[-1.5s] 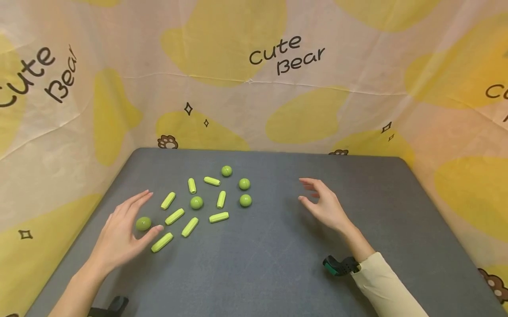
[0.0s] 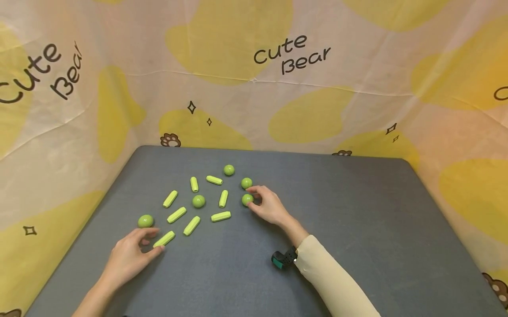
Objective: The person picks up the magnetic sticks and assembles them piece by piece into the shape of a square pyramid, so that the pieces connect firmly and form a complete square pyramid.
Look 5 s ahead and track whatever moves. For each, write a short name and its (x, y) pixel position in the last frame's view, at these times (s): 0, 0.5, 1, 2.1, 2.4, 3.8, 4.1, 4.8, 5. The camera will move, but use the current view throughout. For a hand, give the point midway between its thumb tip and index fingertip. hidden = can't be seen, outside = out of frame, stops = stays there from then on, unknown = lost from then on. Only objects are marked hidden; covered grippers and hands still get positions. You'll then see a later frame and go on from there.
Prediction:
green magnetic ball: (248, 200) (248, 200) (250, 198) (274, 202) (278, 206) (289, 210) stops
light green magnetic stick: (164, 240) (164, 240) (164, 239) (172, 231) (192, 230) (266, 210) (273, 209) stops
left hand: (159, 239) (159, 238) (163, 238) (172, 231) (190, 230) (265, 211) (271, 210) stops
right hand: (244, 198) (242, 199) (245, 197) (269, 202) (273, 206) (285, 210) stops

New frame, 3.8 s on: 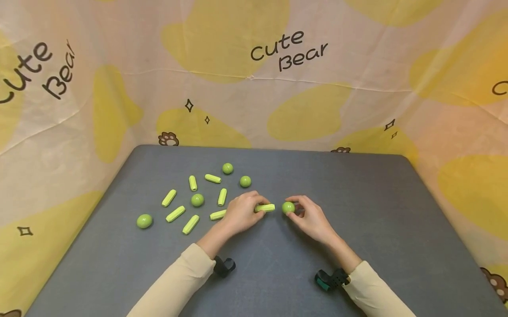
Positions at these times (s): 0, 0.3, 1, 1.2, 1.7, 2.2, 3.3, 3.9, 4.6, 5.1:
green magnetic ball: (245, 181) (245, 181) (245, 181) (245, 181) (245, 181) (245, 181) (245, 181) (246, 180) (248, 184) (251, 197)
left hand: (264, 209) (270, 208) (273, 209) (272, 210) (272, 211) (267, 209) (245, 177) (245, 179) (247, 183) (250, 196)

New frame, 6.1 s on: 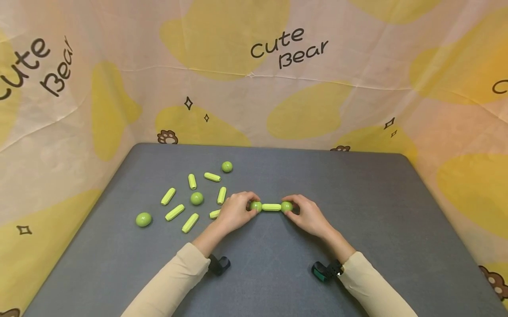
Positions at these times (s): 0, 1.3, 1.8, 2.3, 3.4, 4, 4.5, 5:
green magnetic ball: (287, 207) (286, 217) (286, 227) (285, 234) (289, 239) stops
light green magnetic stick: (271, 207) (273, 208) (278, 213) (281, 217) (285, 224) stops
green magnetic ball: (256, 207) (261, 200) (271, 200) (278, 203) (284, 207) stops
left hand: (255, 206) (259, 198) (269, 198) (276, 201) (280, 206) (268, 204) (242, 201) (223, 208)
right hand: (281, 207) (280, 218) (282, 227) (282, 231) (283, 209) stops

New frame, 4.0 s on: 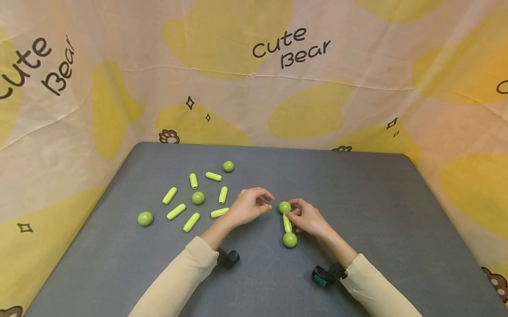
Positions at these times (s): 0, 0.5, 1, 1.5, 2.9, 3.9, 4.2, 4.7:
light green magnetic stick: (220, 212) (220, 212) (220, 212) (221, 212) (264, 206) (271, 206) stops
left hand: (269, 204) (243, 200) (224, 208) (222, 212) (266, 206) (272, 206) stops

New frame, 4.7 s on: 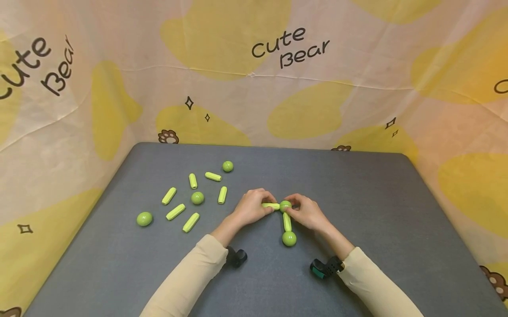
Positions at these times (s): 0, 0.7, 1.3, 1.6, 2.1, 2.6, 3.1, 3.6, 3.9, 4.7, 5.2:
green magnetic ball: (198, 198) (198, 198) (198, 198) (198, 198) (198, 198) (202, 196) (224, 198) (245, 202) (252, 205) (254, 206) (257, 205)
left hand: (272, 207) (252, 202) (204, 191) (199, 192) (198, 196) (203, 195) (225, 197) (246, 201) (253, 205) (256, 206) (258, 203)

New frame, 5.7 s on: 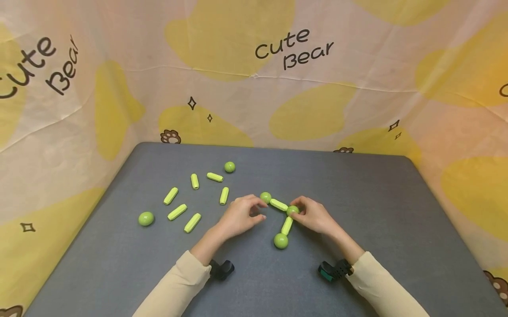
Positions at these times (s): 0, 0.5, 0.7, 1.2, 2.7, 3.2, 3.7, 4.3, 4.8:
green magnetic ball: (281, 240) (271, 237) (267, 236) (259, 230) stops
light green magnetic stick: (287, 225) (282, 227) (280, 228) (275, 228) (274, 233) stops
green magnetic ball: (293, 211) (293, 216) (293, 218) (290, 226) (291, 232) stops
light green magnetic stick: (279, 204) (282, 205) (283, 205) (287, 210) (289, 217) stops
green magnetic ball: (265, 198) (272, 194) (274, 194) (284, 197) (287, 202) stops
left hand: (263, 213) (270, 233) (269, 235) (259, 228) (257, 230) (247, 216) (226, 192) stops
right hand: (288, 211) (289, 215) (289, 216) (291, 223) (285, 200) stops

